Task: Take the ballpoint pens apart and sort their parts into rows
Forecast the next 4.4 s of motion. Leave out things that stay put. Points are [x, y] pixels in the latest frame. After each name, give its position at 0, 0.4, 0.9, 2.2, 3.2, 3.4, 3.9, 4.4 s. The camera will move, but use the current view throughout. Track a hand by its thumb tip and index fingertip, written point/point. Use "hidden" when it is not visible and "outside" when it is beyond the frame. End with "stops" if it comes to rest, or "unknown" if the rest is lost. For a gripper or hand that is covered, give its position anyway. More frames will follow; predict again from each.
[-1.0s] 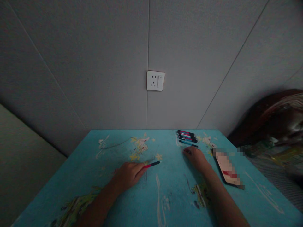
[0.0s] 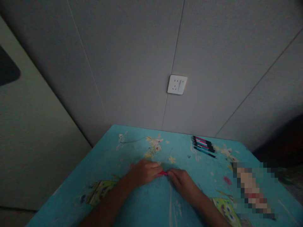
pink-red pen barrel: [162, 173] [161, 175] [159, 171] [153, 158] [144, 152] [143, 154] [144, 152] [141, 155]
black pen grip: hidden hidden hidden [186, 165] [175, 167] [185, 173] hidden hidden
thin white ink refill: hidden hidden hidden [176, 159] [167, 162] [159, 165] hidden hidden
left hand: [161, 176]/[160, 173] [161, 177]/[156, 178] [160, 174]/[156, 173] [152, 158]/[153, 157] [141, 151]/[147, 150] [142, 152]/[147, 154] [145, 150]/[148, 144] [143, 150]/[143, 142]
right hand: [168, 173]/[167, 182] [167, 178]/[165, 177] [169, 175]/[167, 172] [181, 164]/[180, 165] [173, 166]/[171, 163] [162, 170]/[160, 164] [150, 167]/[148, 166] [153, 166]/[153, 167]

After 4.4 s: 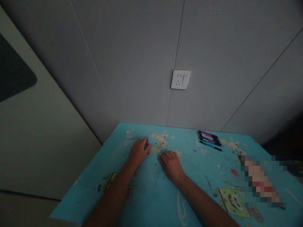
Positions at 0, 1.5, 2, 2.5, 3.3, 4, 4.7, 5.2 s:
black pen grip: hidden hidden [182, 182] [179, 174] [177, 161] [186, 156] [180, 159] [180, 152]
thin white ink refill: hidden [164, 163] [171, 168] hidden hidden [170, 168] [169, 168] [167, 159]
left hand: [150, 144]/[149, 138] [157, 150]/[160, 148] [168, 166]/[168, 166] [161, 153]/[163, 151] [171, 166]/[173, 161] [171, 166]/[171, 164] stops
right hand: [160, 159]/[160, 160] [174, 167]/[176, 169] [185, 188]/[185, 180] [185, 176]/[183, 176] [180, 163]/[176, 161] [185, 156]/[183, 155] [180, 161]/[178, 157] [181, 154]/[180, 150]

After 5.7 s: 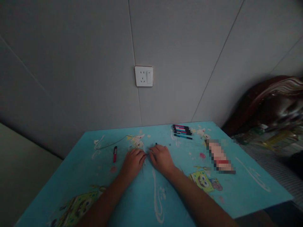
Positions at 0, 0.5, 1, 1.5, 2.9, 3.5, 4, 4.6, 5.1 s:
blue pen barrel: [182, 136] [182, 136] [182, 136] [182, 136] [182, 136] [182, 136] [182, 136] [182, 136] [158, 145]
black pen grip: [157, 145] [157, 145] [157, 145] [157, 145] [152, 148] stops
thin white ink refill: [145, 153] [145, 147] stops
small dark pen spring: [147, 154] [150, 150] [164, 146] stops
left hand: [146, 157]/[147, 156] [148, 152]/[149, 151] [146, 153]/[149, 151] [149, 158]/[151, 159] [148, 157]/[149, 156] [146, 156]/[148, 155] [144, 155]/[147, 152] [143, 155]/[147, 152] [148, 157]/[150, 145]
right hand: [151, 153]/[151, 151] [153, 151]/[155, 153] [166, 149]/[167, 152] [164, 147]/[166, 150] [154, 150]/[157, 153] [162, 145]/[163, 146] [173, 145]/[173, 144] [187, 139]/[187, 135] [166, 149]/[164, 146]

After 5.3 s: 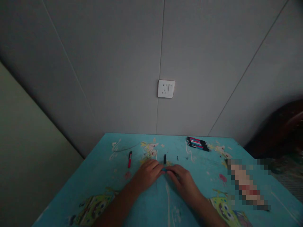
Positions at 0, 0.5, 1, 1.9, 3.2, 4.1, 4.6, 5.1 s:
blue pen barrel: [163, 170] [161, 170] [160, 170] [158, 166] [163, 173] [161, 174] [160, 174] [158, 172]
silver pen tip: hidden [173, 169] [172, 169] [193, 159] [191, 159] stops
left hand: [164, 172]/[163, 167] [162, 173]/[159, 172] [160, 172]/[157, 173] [158, 168]/[159, 167] [163, 176]/[163, 175] [159, 176]/[157, 174] [160, 177]/[158, 175] unknown
right hand: [170, 172]/[166, 171] [174, 168]/[174, 176] [173, 169]/[170, 172] [195, 160]/[193, 160] [169, 176]/[165, 173] [166, 177]/[164, 172] [166, 176]/[164, 173] [169, 174]/[166, 177]

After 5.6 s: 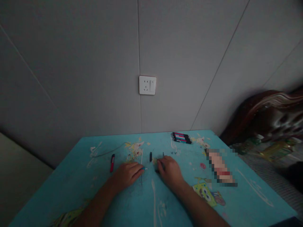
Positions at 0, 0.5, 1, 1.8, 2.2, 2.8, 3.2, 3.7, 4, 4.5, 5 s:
blue pen barrel: [142, 169] [141, 167] [139, 168] [120, 148] [130, 155] [113, 151] [102, 155] [107, 158] [110, 159] [111, 158] [111, 163]
black pen grip: [158, 172] [158, 172] [158, 172] [158, 172] hidden hidden hidden [159, 177] [156, 173] [164, 160] [163, 161]
thin white ink refill: [146, 169] [145, 167] [145, 167] [149, 158] [147, 155] [148, 156] [145, 156] stops
left hand: [142, 171]/[144, 169] [141, 169]/[144, 168] [142, 169]/[144, 168] [122, 152]/[124, 146] [131, 157]/[134, 154] [114, 149]/[114, 145] [107, 155]/[108, 151] [111, 157]/[113, 153] [116, 158]/[115, 155] [117, 157]/[116, 152] [143, 163]/[146, 158]
right hand: [159, 162]/[158, 164] [166, 158]/[167, 160] [165, 157]/[166, 156] [158, 164]/[154, 160] [146, 167]/[145, 163] [148, 171]/[144, 168] [146, 174]/[141, 170] [163, 179]/[161, 176] [158, 177]/[158, 176] [163, 162]/[160, 154] [160, 159]/[158, 159]

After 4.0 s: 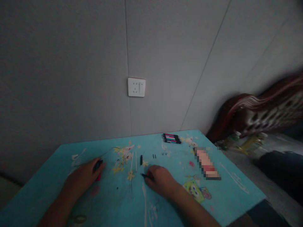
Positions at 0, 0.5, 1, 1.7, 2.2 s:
black pen grip: [147, 177] [155, 163] [155, 163] [145, 158] [145, 159]
left hand: [105, 164]/[104, 161] [106, 163]/[105, 158] [134, 167]/[137, 162] [140, 169]/[143, 162] [141, 171]/[140, 165]
right hand: [150, 180]/[150, 180] [154, 164]/[151, 157] [152, 162]/[150, 162] [145, 164]/[143, 160] [168, 152]/[165, 148]

